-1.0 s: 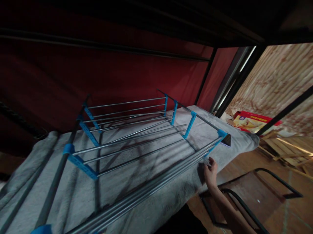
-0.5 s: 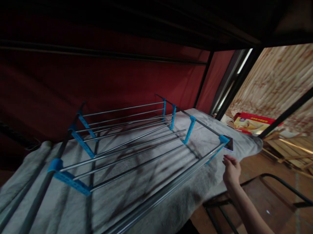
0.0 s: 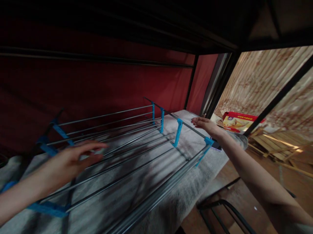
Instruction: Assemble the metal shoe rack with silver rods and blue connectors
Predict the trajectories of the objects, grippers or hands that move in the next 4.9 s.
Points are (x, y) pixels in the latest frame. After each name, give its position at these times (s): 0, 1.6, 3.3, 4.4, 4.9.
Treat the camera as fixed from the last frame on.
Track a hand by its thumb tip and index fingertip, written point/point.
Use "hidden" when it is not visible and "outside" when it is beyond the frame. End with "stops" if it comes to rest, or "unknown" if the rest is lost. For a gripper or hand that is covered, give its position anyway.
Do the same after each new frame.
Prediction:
right hand: (194, 123)/(192, 121) (179, 130)/(175, 126) (178, 132)/(175, 129) stops

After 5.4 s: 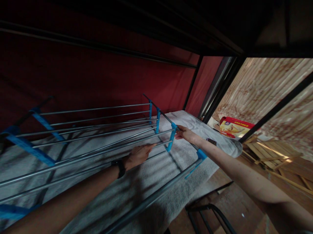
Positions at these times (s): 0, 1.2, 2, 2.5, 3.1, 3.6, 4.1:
metal shoe rack with blue connectors: (115, 151) (115, 150) (115, 150) (111, 155) (122, 156) (124, 155) (107, 165)
silver metal rod: (108, 164) (108, 160) (109, 160) (103, 165) (114, 161) (113, 164) (96, 179)
left hand: (150, 149)/(156, 144) (151, 146)/(156, 143) (151, 146)/(156, 143) (151, 147)/(156, 144) (150, 151)/(153, 150) (141, 163)/(144, 156) unknown
right hand: (174, 133)/(171, 129) (174, 133)/(171, 128) (174, 133)/(171, 128) (175, 134)/(172, 129) (177, 134)/(175, 130) (178, 132)/(176, 127) (144, 167)/(136, 164)

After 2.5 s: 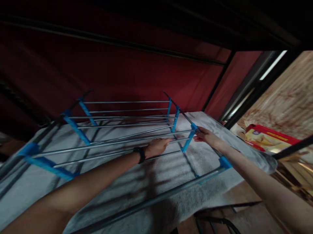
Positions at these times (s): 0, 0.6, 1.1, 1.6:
metal shoe rack with blue connectors: (132, 144) (141, 146) (143, 147) (130, 152)
silver metal rod: (127, 151) (139, 149) (140, 150) (134, 157)
left hand: (169, 144)/(173, 141) (168, 147)/(170, 147) (158, 157)/(162, 150) unknown
right hand: (195, 134)/(192, 129) (197, 134)/(195, 131) (198, 133)/(196, 127) (163, 161)/(155, 156)

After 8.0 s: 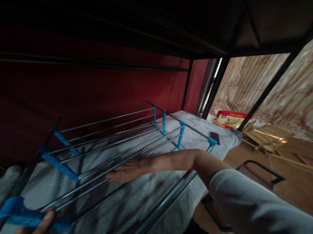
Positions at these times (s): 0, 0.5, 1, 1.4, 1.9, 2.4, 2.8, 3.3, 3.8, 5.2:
metal shoe rack with blue connectors: (132, 156) (132, 156) (132, 162) (130, 166) (132, 165) stops
silver metal rod: (130, 164) (130, 165) (129, 171) (133, 166) (136, 164) (136, 165) (135, 165) (140, 195) stops
silver metal rod: (125, 161) (125, 161) (125, 161) (125, 161) (125, 161) (125, 161) (125, 161) (132, 156) stops
right hand: (112, 184)/(109, 182) (113, 183)/(110, 184) (116, 183)/(114, 181) (117, 182)/(117, 180) (118, 182)/(118, 181) (116, 184)/(108, 180) (122, 184)/(104, 189) (117, 169)/(100, 174) (118, 169)/(99, 176) (114, 170)/(97, 176)

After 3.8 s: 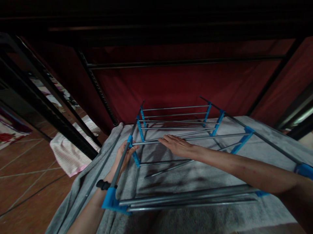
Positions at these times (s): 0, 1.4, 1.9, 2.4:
right hand: (170, 145)/(159, 143) (168, 144)/(158, 142) (168, 144)/(158, 142) (164, 146)/(158, 141)

